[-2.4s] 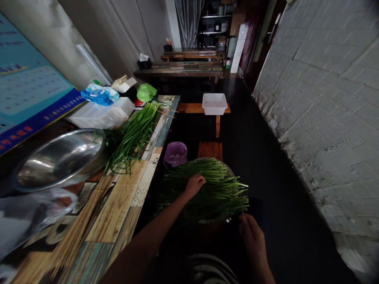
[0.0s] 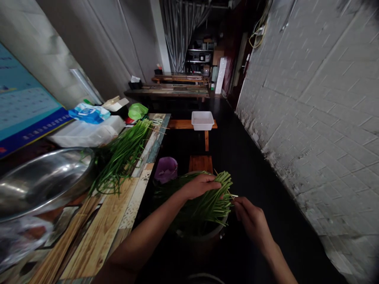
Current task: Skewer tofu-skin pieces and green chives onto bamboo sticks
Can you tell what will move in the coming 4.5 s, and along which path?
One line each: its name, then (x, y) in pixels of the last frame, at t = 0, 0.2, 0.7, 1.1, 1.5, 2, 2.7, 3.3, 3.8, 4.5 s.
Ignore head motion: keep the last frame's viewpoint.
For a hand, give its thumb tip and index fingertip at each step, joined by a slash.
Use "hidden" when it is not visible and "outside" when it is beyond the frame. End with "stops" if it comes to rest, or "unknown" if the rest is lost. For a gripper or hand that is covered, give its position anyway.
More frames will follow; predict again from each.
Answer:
bunch of green chives on bamboo skewers: (204, 204) (204, 203) (220, 192) (205, 224) (211, 223) (205, 213) (204, 212) (205, 213) (205, 228) (205, 215)
left hand: (223, 185)/(222, 193) (223, 187)/(219, 194) (201, 209)/(211, 191) unknown
right hand: (234, 203)/(229, 204) (231, 201)/(228, 205) (246, 192)/(243, 204) (223, 230)/(220, 239) (227, 231)/(224, 238) (223, 217)/(221, 223) (221, 217)/(220, 225) (222, 217)/(219, 224) (223, 238)/(220, 246) (223, 226)/(220, 231)

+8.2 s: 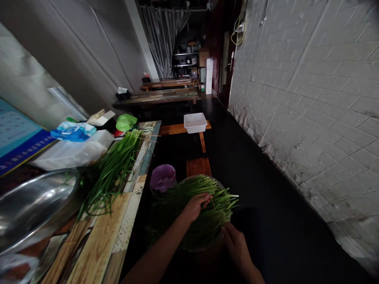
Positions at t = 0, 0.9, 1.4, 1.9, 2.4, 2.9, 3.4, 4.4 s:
left hand: (210, 196)/(212, 199) (205, 197)/(208, 198) (210, 192)/(212, 195) (212, 194)/(214, 197) (214, 206)/(215, 209) (206, 196)/(207, 197) (211, 191)/(211, 194) (217, 203)/(217, 208)

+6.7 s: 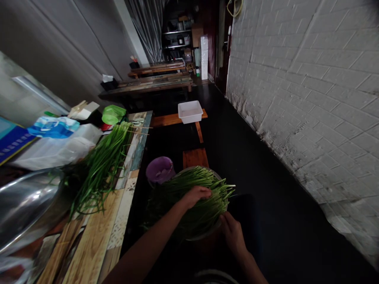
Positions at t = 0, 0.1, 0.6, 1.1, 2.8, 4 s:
bunch of green chives on bamboo skewers: (201, 209) (201, 209) (202, 203) (206, 176) (100, 161) (103, 166)
left hand: (212, 192)/(213, 194) (213, 194)/(213, 195) (215, 191)/(212, 196) (184, 195)/(210, 188) (113, 172)/(110, 163) outside
right hand: (221, 216)/(220, 223) (221, 215)/(221, 224) (223, 205)/(225, 214) (230, 161)/(227, 170) unknown

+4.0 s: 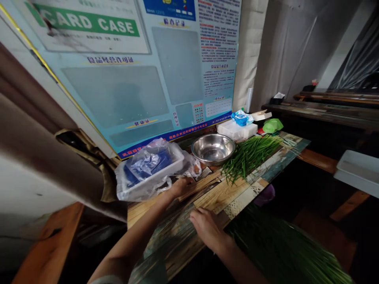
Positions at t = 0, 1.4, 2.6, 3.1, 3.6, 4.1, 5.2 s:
pair of bamboo skewers: (192, 188) (197, 191) outside outside outside outside outside
left hand: (191, 185)/(194, 183) (194, 205)/(194, 205) outside outside outside outside outside
right hand: (193, 217)/(191, 222) (274, 218)/(264, 215) outside outside outside outside outside

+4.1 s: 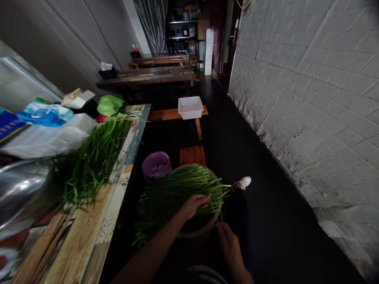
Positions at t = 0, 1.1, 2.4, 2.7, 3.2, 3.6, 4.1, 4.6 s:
small bunch of green chives: (187, 207) (198, 225) (200, 229) stops
left hand: (209, 198)/(210, 201) (208, 208)/(209, 211) (213, 198)/(214, 200) (211, 191)/(212, 194) unknown
right hand: (219, 227)/(214, 229) (218, 225)/(217, 232) (220, 231)/(219, 238) (221, 231)/(220, 238) (219, 232)/(218, 241) unknown

